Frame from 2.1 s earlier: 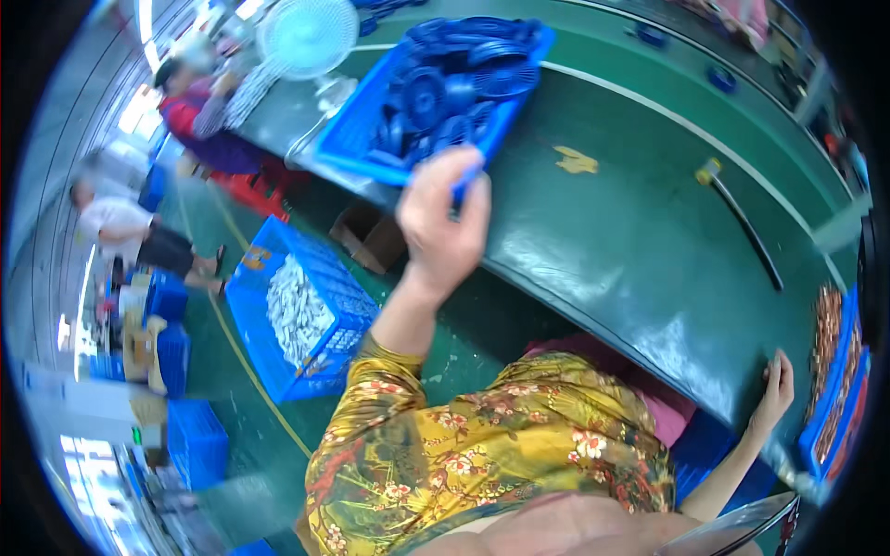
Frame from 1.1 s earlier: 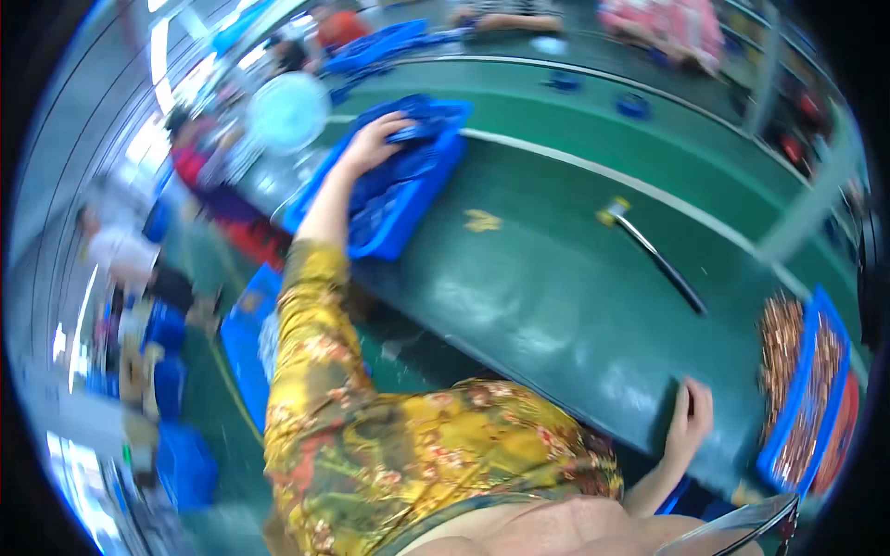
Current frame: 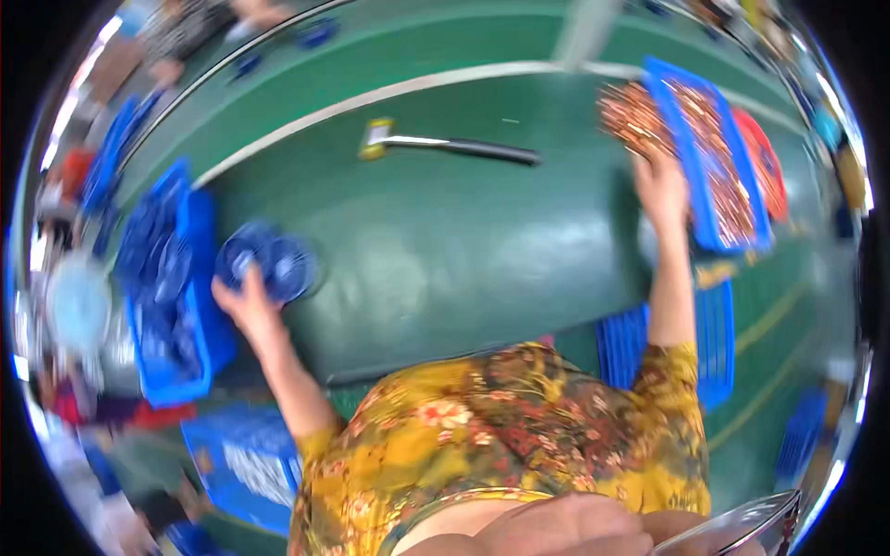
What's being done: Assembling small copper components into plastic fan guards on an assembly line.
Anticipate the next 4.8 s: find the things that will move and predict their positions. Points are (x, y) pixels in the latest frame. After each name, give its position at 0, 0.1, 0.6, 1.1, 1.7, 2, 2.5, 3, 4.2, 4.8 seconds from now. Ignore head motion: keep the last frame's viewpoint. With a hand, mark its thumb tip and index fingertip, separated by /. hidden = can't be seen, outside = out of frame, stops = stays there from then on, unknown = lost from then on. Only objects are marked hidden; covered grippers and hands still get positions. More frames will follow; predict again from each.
round blue fan guard: (250, 257) (254, 251) (250, 263) (380, 256) (395, 256) (398, 251) (412, 264) (467, 293) (442, 267) (442, 267)
round blue fan guard: (285, 268) (295, 280) (295, 280) (295, 280) (295, 280) (295, 280) (295, 280) (295, 280) (277, 291) (368, 270)
small copper ring: hidden hidden (549, 196) (381, 271) (396, 260) (399, 256) (406, 265) hidden hidden hidden
small copper ring: hidden hidden hidden hidden hidden hidden hidden hidden (540, 172) (450, 265)
left hand: (245, 277)/(229, 268) (256, 267)/(226, 260) (264, 274)/(235, 261) (318, 279)/(346, 250) (360, 275)/(353, 250) (388, 280)/(370, 265) (399, 291)/(380, 242) (466, 308)/(454, 266) (271, 295)/(254, 282) (336, 268)/(352, 262)
right hand: (629, 161)/(635, 154) (641, 158)/(647, 156) (555, 209)/(553, 197) (390, 291)/(388, 282) (400, 275)/(399, 272) (405, 269)/(403, 263) (415, 284)/(410, 256) (477, 301)/(459, 241) (536, 189)/(538, 182) (448, 288)/(454, 277)

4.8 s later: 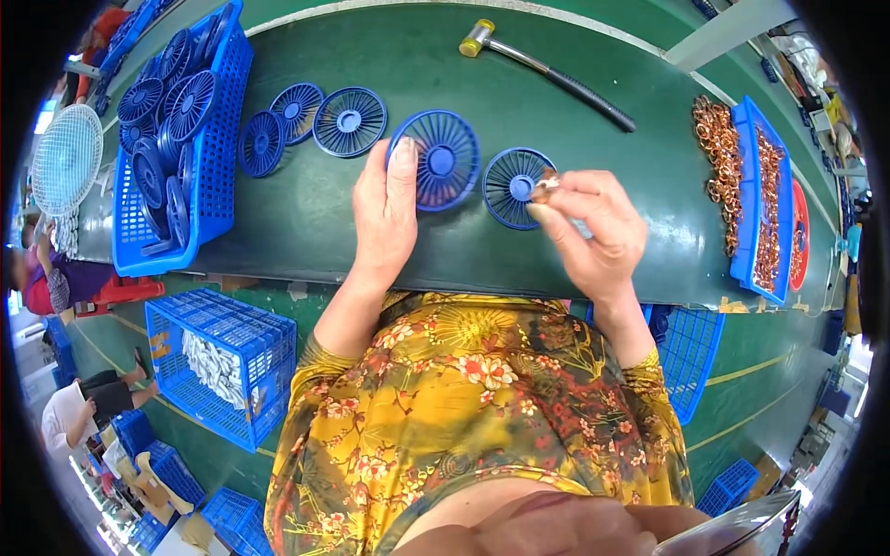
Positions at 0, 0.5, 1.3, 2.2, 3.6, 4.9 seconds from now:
round blue fan guard: (435, 161) (494, 172) (443, 187) (419, 169) stops
round blue fan guard: (349, 122) (349, 122) (349, 122) (343, 120) (494, 164) (597, 226)
small copper ring: (545, 185) (501, 176) (461, 193) hidden hidden hidden
small copper ring: hidden hidden hidden (669, 169) (502, 171) hidden
left hand: (404, 146)/(417, 148) (478, 197)/(464, 166) (449, 199)/(435, 154) (358, 139)/(343, 106) (484, 190)/(467, 157) (403, 114)/(371, 69)
right hand: (532, 208)/(547, 198) (498, 194)/(509, 189) (688, 166)/(703, 158) (666, 181)/(670, 179) (504, 190)/(509, 182) (712, 191)/(718, 199)

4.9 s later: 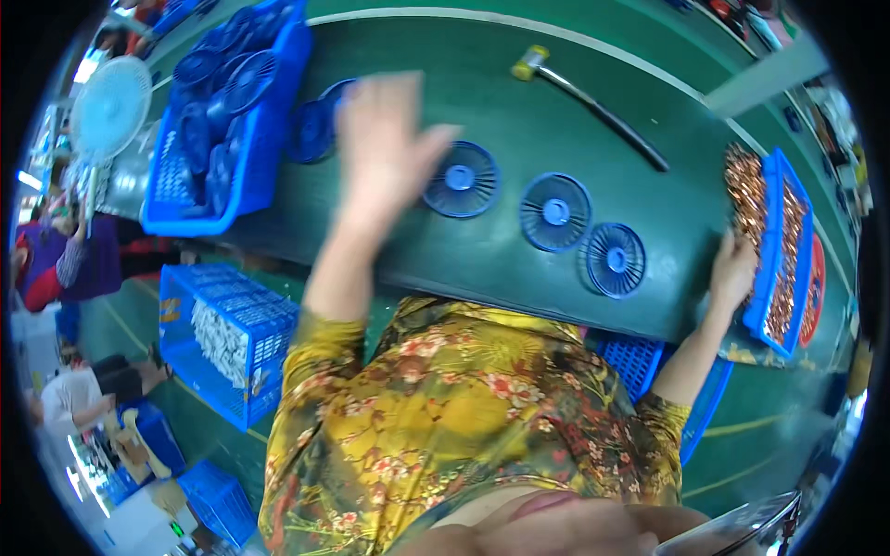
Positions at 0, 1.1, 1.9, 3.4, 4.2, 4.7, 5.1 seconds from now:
blue plastic basket of fan guards: (227, 118) (227, 118) (227, 118) (212, 124) (398, 1) (570, 51) (586, 84)
yellow-headed mallet: (594, 106) (594, 106) (594, 106) (594, 106) (660, 166) (765, 213) (577, 184)
round blue fan guard: (338, 100) (583, 208) (597, 327) (503, 255) stops
round blue fan guard: hidden hidden hidden (231, 91) (400, 13) (610, 94) (612, 96)
small copper ring: hidden (590, 213) (608, 336) hidden hidden hidden hidden
left hand: (442, 127)/(417, 79) (564, 204)/(566, 180) (611, 325)/(622, 278) (204, 213)/(197, 203) (287, 47)/(302, 36) (450, 4)/(461, 15) (360, 125)/(337, 74)
right hand: (728, 231)/(734, 239) (579, 228)/(595, 236) (622, 338)/(600, 316) (527, 245)/(520, 191) (663, 164)/(666, 158) (756, 224)/(756, 213) (610, 213)/(605, 192)

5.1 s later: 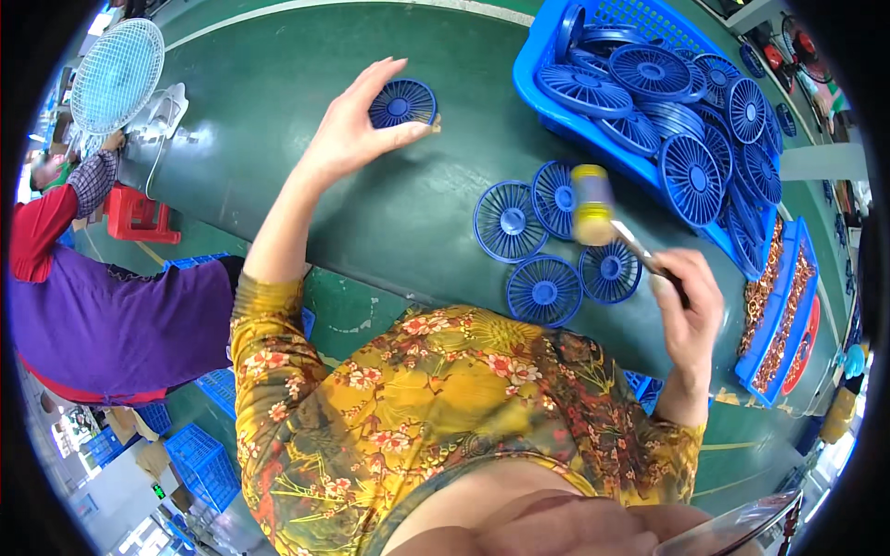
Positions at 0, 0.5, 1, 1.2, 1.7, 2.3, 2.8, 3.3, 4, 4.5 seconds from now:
yellow-headed mallet: (640, 253) (493, 153) (291, 150) (293, 140) (271, 166) stops
round blue fan guard: (560, 197) hidden hidden hidden (578, 195) (333, 94) stops
round blue fan guard: (512, 221) (512, 221) (512, 221) (512, 221) (513, 202) (408, 163) (323, 139) stops
round blue fan guard: (609, 268) (609, 268) (607, 264) (605, 262) (602, 257) (452, 145) (445, 141) stops
round blue fan guard: (544, 292) (544, 292) (544, 292) (544, 292) (548, 288) (361, 172) (364, 166) (367, 159) stops
round blue fan guard: (402, 107) (402, 107) (396, 108) (398, 118) (626, 278) (479, 211) (664, 253) stops
round blue fan guard: (691, 179) (691, 179) (691, 179) (691, 179) (691, 179) (691, 179) (691, 179) (691, 179) (589, 238) (581, 229)
small copper ring: hidden hidden hidden hidden hidden hidden hidden (737, 295) (712, 307) (671, 312)
left hand: (425, 129)/(404, 62) (472, 172)/(469, 124) (301, 122)/(295, 118) (311, 135)/(291, 112) (549, 308)/(582, 251) (368, 160)/(354, 121) (463, 149)/(464, 121) (679, 266)/(701, 260) (576, 220)/(588, 179) (577, 249)/(578, 205)
right hand: (656, 279)/(658, 260) (518, 200)/(511, 169) (399, 145)/(393, 80) (404, 153)/(396, 96) (595, 314)/(636, 246) (462, 251)/(485, 171) (712, 287)/(727, 277) (731, 296)/(729, 301) (703, 316)/(709, 312) (657, 319)/(672, 322)

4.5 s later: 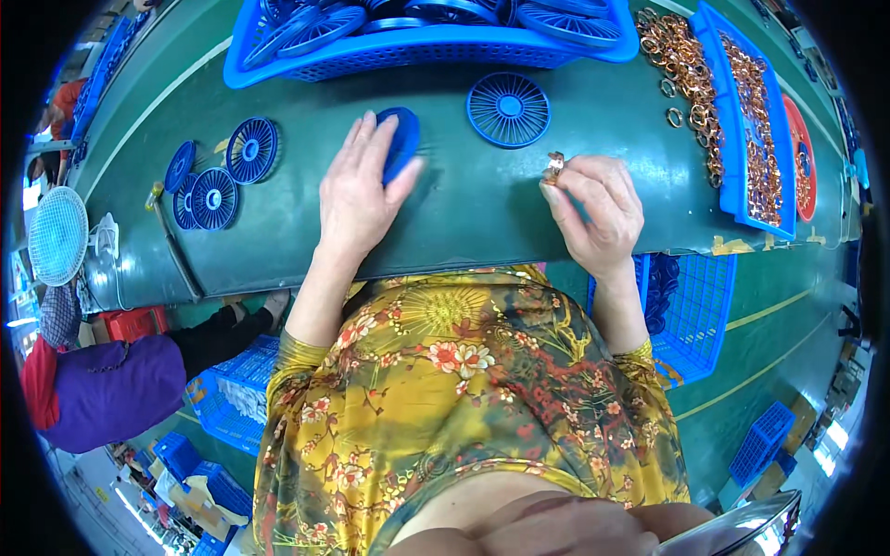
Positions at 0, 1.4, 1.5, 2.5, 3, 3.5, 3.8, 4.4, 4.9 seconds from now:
round blue fan guard: (395, 143) (495, 192) (494, 189) (489, 183) (459, 173) (497, 184) (502, 188) (354, 166) (354, 166)
small copper ring: (553, 167) (509, 196) (506, 191) hidden hidden hidden hidden hidden hidden
left hand: (415, 163)/(390, 124) (483, 183)/(492, 153) (476, 173)/(488, 151) (493, 211)/(486, 158) (460, 194)/(451, 151) (471, 208)/(476, 177) (478, 213)/(488, 176) (208, 148)/(160, 153) (204, 160)/(185, 146)
right hand: (545, 185)/(557, 178) (492, 218)/(495, 175) (491, 206)/(503, 170) (508, 190)/(509, 147) (482, 186)/(487, 130) (497, 199)/(507, 170) (517, 191)/(518, 150) (600, 158)/(598, 148) (597, 158)/(595, 148)

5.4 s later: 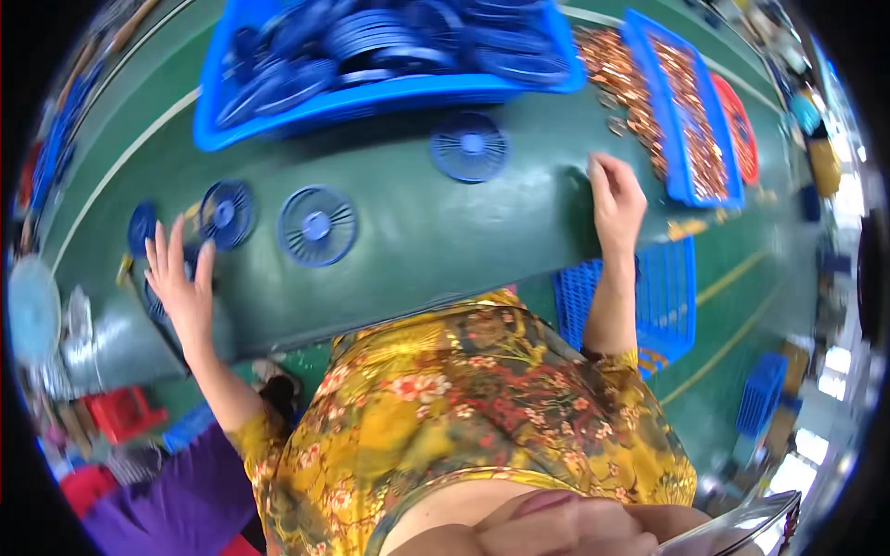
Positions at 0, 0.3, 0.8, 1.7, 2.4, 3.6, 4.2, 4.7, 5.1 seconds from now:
round blue fan guard: (227, 214) (222, 206) (172, 238) stops
round blue fan guard: (470, 146) (470, 146) (470, 146) (470, 146) (430, 185) (445, 213) (227, 238) (220, 243) (220, 243)
small copper ring: hidden (622, 127) (616, 140) (469, 174) (499, 192) hidden hidden hidden hidden
left hand: (206, 248)/(179, 218) (266, 239)/(254, 207) (279, 237)/(247, 203) (421, 194)/(391, 139) (436, 182)/(401, 172) (457, 219)/(445, 167) (236, 247)/(219, 223) (279, 175)/(272, 147) (300, 110)/(261, 82)
right hand: (595, 166)/(594, 160) (619, 136)/(630, 128) (624, 129)/(630, 132) (480, 189)/(476, 175) (493, 212)/(503, 202) (469, 213)/(455, 179) (621, 156)/(636, 143) (612, 147)/(615, 156) (615, 136)/(624, 140)

